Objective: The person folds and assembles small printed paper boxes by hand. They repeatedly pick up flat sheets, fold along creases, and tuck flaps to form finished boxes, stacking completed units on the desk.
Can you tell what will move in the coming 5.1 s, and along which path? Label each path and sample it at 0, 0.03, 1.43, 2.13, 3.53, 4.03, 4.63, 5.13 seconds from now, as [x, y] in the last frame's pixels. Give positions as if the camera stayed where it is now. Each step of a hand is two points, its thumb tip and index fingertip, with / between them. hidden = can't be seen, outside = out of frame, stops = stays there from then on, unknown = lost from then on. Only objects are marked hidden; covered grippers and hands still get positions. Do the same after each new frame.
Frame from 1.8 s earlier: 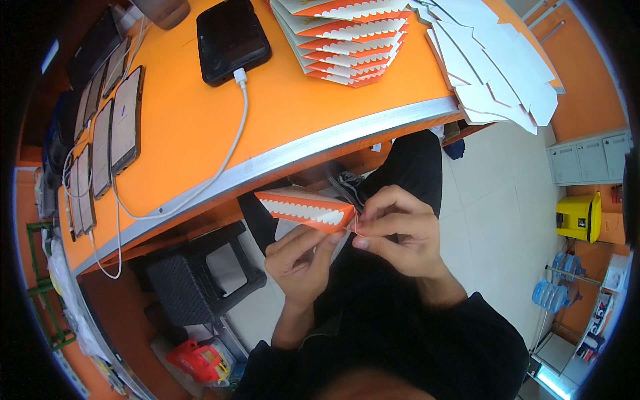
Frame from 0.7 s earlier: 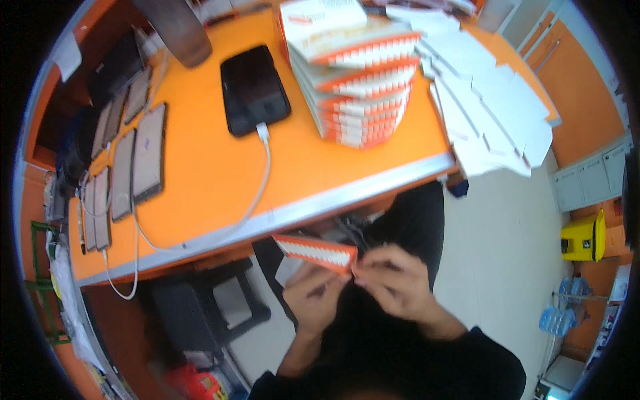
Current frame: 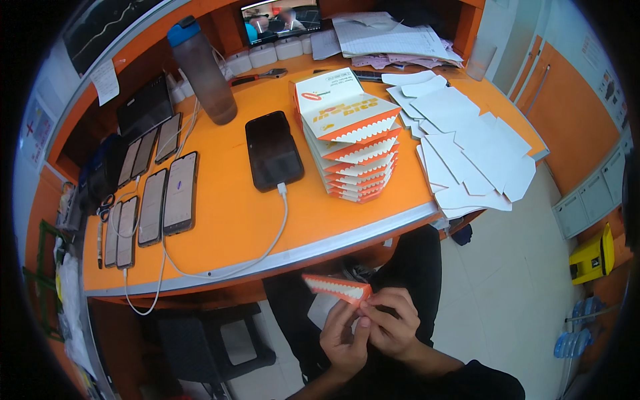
folded printed paper box: [338, 293] [338, 291] [348, 320] [363, 314] [362, 305] [373, 303] [368, 308] [363, 317]
left hand: [364, 317]/[356, 300] [363, 316]/[354, 299] [318, 307]/[324, 322] [346, 304]/[348, 307] [358, 329]/[345, 316] [359, 332]/[351, 307] [350, 318]/[347, 315] [344, 320]/[345, 312]
right hand: [364, 312]/[365, 305] [363, 312]/[364, 305] [351, 305]/[363, 302] [374, 298]/[376, 290] [378, 288]/[364, 286] [394, 278]/[379, 279] [387, 287]/[372, 287] [378, 312]/[375, 311]

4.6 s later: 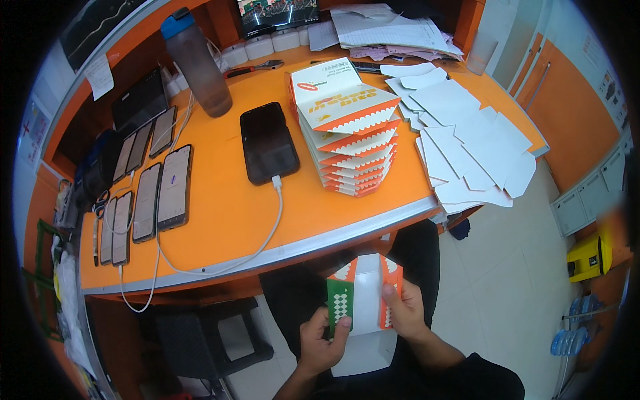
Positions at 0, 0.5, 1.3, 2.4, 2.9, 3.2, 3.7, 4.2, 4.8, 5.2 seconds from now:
folded printed paper box: [365, 308] [361, 317] [355, 317] [348, 41] [332, 67] [333, 80] [338, 97] [339, 112] [345, 123] [345, 130]
stack of nested paper boxes: [350, 155] [350, 155] [350, 155] [350, 155] [350, 155] [350, 155] [350, 155] [350, 167] [353, 171] [351, 179]
left hand: [347, 318]/[344, 315] [341, 320]/[342, 312] [336, 319]/[340, 323] [301, 55]/[329, 37] [304, 96]/[322, 70] [314, 110]/[328, 87] [312, 135]/[329, 103] [310, 164]/[327, 117] [332, 76]/[318, 71] [334, 89]/[325, 71]
right hand: [384, 287]/[370, 287] [375, 312]/[372, 311] [383, 307]/[374, 312] [348, 292]/[349, 296] [346, 298]/[346, 298] [345, 300]/[345, 299] [364, 247]/[383, 220] [352, 202]/[371, 144] [359, 200]/[381, 163] [350, 206]/[366, 166]

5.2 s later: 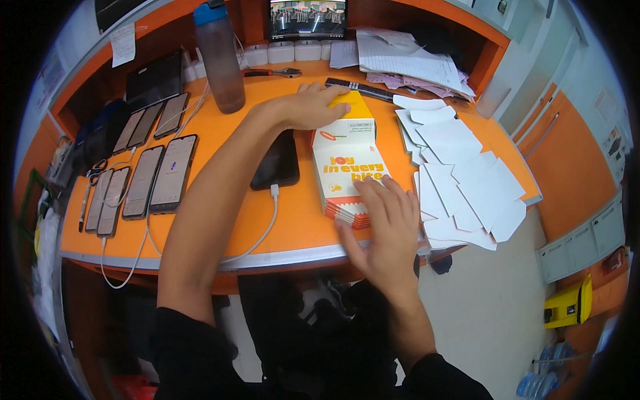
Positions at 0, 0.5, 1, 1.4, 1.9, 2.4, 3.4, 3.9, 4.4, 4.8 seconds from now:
folded printed paper box: [348, 152] [348, 161] [351, 161] [343, 135] [342, 133] [342, 138] [335, 127] [349, 116] [345, 122] [345, 122]
flat die-cut paper box sheet: [465, 160] [465, 160] [465, 160] [465, 160] [465, 160] [465, 160] [465, 160] [464, 165] [459, 206] [478, 193]
stack of nested paper boxes: [345, 200] [345, 197] [345, 194] [343, 190] [341, 194] [344, 197] [336, 162] [350, 170] [347, 190] [347, 190]
left hand: [344, 109]/[339, 90] [350, 112]/[347, 91] [360, 140]/[366, 106] [362, 162]/[378, 149] [361, 166]/[367, 158] [380, 201]/[385, 172] [363, 195]/[379, 165] [365, 185]/[383, 145] [443, 229]/[442, 233] [455, 224]/[456, 209]
right hand: [340, 226]/[361, 190] [334, 237]/[351, 196] [336, 228]/[351, 196] [340, 225]/[349, 195] [339, 229]/[350, 197] [375, 221]/[385, 224] [504, 240]/[514, 234] [506, 236]/[505, 223] [452, 269]/[451, 255] [468, 279]/[477, 260]

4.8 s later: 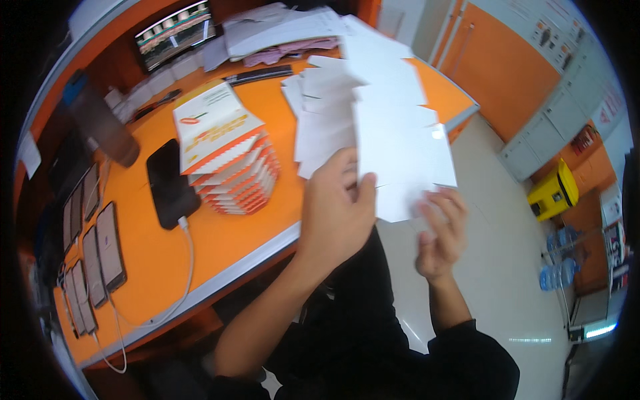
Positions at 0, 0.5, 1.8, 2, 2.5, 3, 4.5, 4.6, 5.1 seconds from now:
flat die-cut paper box sheet: [398, 130] [476, 250] [331, 300] [329, 293] [317, 300] [316, 307] [312, 315] stops
left hand: [376, 175]/[374, 158] [367, 266]/[369, 246] [301, 333]/[289, 315] [293, 344]/[290, 324] [306, 348]/[304, 347] [271, 351]/[279, 337] [290, 332]/[292, 321] [260, 325]/[258, 310] [272, 330]/[270, 322]
right hand: [420, 226]/[422, 202] [453, 259]/[455, 229] [333, 332]/[335, 321] [340, 325]/[338, 317] [341, 324]/[338, 317] [341, 329]/[334, 321] [345, 287]/[333, 285] [340, 285]/[330, 286] [366, 294]/[327, 292]

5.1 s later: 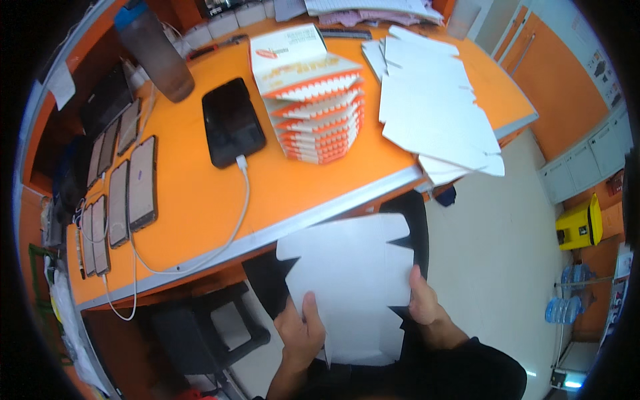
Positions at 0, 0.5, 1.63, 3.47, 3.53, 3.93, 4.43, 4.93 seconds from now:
flat die-cut paper box sheet: [350, 288] [356, 302] [363, 307] [343, 306] [343, 305] [339, 304] [344, 321] [343, 327]
left hand: [309, 294]/[307, 286] [312, 303]/[313, 297] [333, 332]/[341, 297] [302, 293]/[302, 275] [299, 296]/[294, 267] [294, 278]/[288, 263] [325, 299]/[310, 265] [305, 300]/[312, 271]
right hand: [413, 271]/[372, 264] [422, 320]/[365, 282] [362, 288]/[361, 296] [383, 252]/[361, 230] [379, 251]/[359, 233] [366, 276]/[368, 234] [331, 277]/[321, 263] [341, 278]/[324, 277]

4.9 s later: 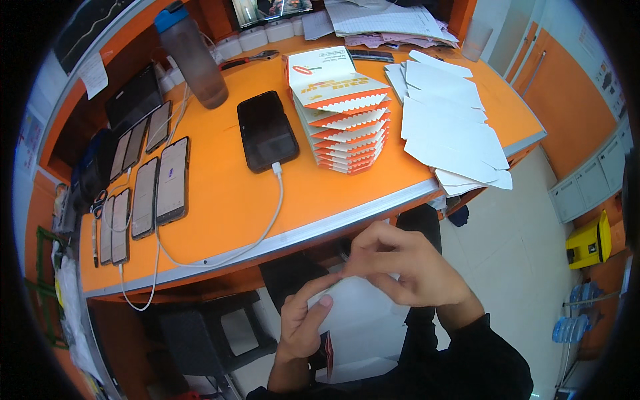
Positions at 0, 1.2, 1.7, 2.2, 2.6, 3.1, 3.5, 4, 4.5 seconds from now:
flat die-cut paper box sheet: [362, 325] [363, 323] [364, 305] [366, 306] [365, 309] [375, 315] [377, 321] [381, 326] [311, 275]
left hand: [327, 300]/[335, 272] [349, 303]/[347, 284] [322, 286]/[315, 280] [318, 284]/[311, 280] [311, 283]/[307, 280] [328, 294]/[321, 289] [334, 303]/[328, 295] [341, 307]/[336, 300] [210, 286]/[211, 266]
right hand: [364, 278]/[349, 275] [363, 294]/[363, 281] [395, 263]/[403, 256] [384, 269]/[393, 244] [387, 270]/[385, 265] [386, 280]/[386, 261] [386, 287]/[387, 279] [393, 292]/[394, 283] [417, 259]/[411, 210]

